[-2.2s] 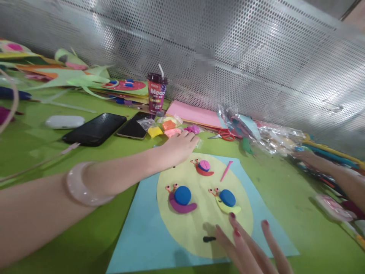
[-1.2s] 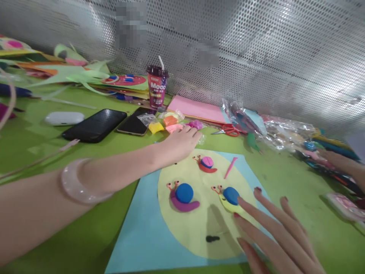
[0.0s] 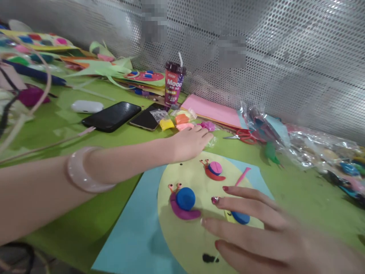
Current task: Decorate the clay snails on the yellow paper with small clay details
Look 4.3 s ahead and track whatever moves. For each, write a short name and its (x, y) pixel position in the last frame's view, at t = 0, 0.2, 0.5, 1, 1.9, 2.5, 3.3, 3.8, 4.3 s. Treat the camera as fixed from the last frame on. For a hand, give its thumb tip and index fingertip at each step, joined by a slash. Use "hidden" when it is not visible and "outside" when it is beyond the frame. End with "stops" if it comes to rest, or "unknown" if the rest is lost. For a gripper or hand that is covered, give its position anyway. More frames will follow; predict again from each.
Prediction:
left hand: (202, 144)/(209, 137) (202, 144)/(209, 137) (203, 145)/(209, 138) (203, 144)/(210, 137) (203, 145)/(209, 138) (203, 145)/(209, 138) (203, 146)/(209, 139) (204, 145)/(208, 137) (218, 147)/(219, 126)
right hand: (231, 254)/(213, 249) (227, 255)/(213, 251) (224, 252)/(213, 250) (218, 239)/(203, 234) (228, 261)/(206, 251) (222, 260)/(205, 249) (233, 243)/(220, 241) (237, 230)/(221, 225) (230, 241)/(220, 240)

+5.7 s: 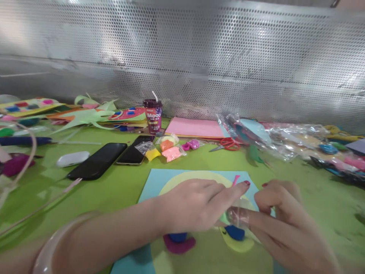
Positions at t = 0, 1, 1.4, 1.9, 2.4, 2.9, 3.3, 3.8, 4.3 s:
small plastic bag of light green clay: (229, 217) (217, 197) (192, 155) (191, 159) stops
left hand: (241, 221)/(244, 185) (222, 208)/(232, 173) (195, 159)/(193, 141) (189, 162)/(190, 146) (188, 161)/(191, 149) stops
right hand: (246, 208)/(262, 220) (247, 195)/(239, 197) (236, 173)/(235, 176) (226, 178)/(221, 181) (245, 188)/(218, 175) (252, 193)/(223, 172) (247, 196)/(220, 172) (251, 191)/(219, 175) (245, 192)/(217, 174)

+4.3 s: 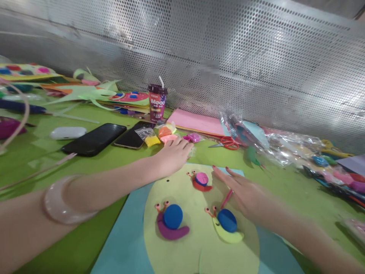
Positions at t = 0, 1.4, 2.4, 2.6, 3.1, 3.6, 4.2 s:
thin light green clay strip: hidden hidden hidden hidden (213, 229) (209, 260) (204, 257)
right hand: (240, 190)/(215, 169) (238, 185)/(215, 165) (235, 182)/(225, 181) (233, 183)/(229, 185) (217, 218)/(214, 226) (212, 252)/(208, 263) (208, 251)/(205, 263)

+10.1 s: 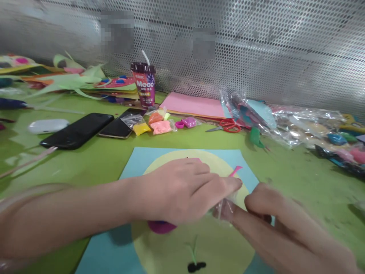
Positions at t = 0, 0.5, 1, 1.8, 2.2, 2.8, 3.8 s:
small plastic bag of light green clay: (222, 209) (221, 216) (219, 210) (215, 207) (214, 192) (213, 202) (189, 133)
left hand: (219, 189)/(233, 183) (223, 198)/(242, 191) (221, 196)/(243, 187) (216, 193)/(247, 183) (220, 208)/(230, 172) (223, 210)/(222, 183) (194, 126)/(193, 134)

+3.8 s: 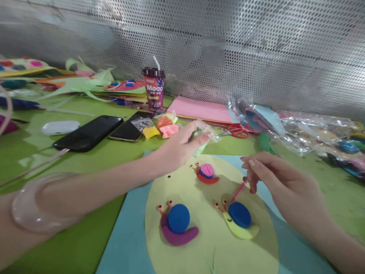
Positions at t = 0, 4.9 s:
small plastic bag of light green clay: (203, 140) (173, 130)
left hand: (210, 133)/(207, 141) (300, 205)/(323, 187)

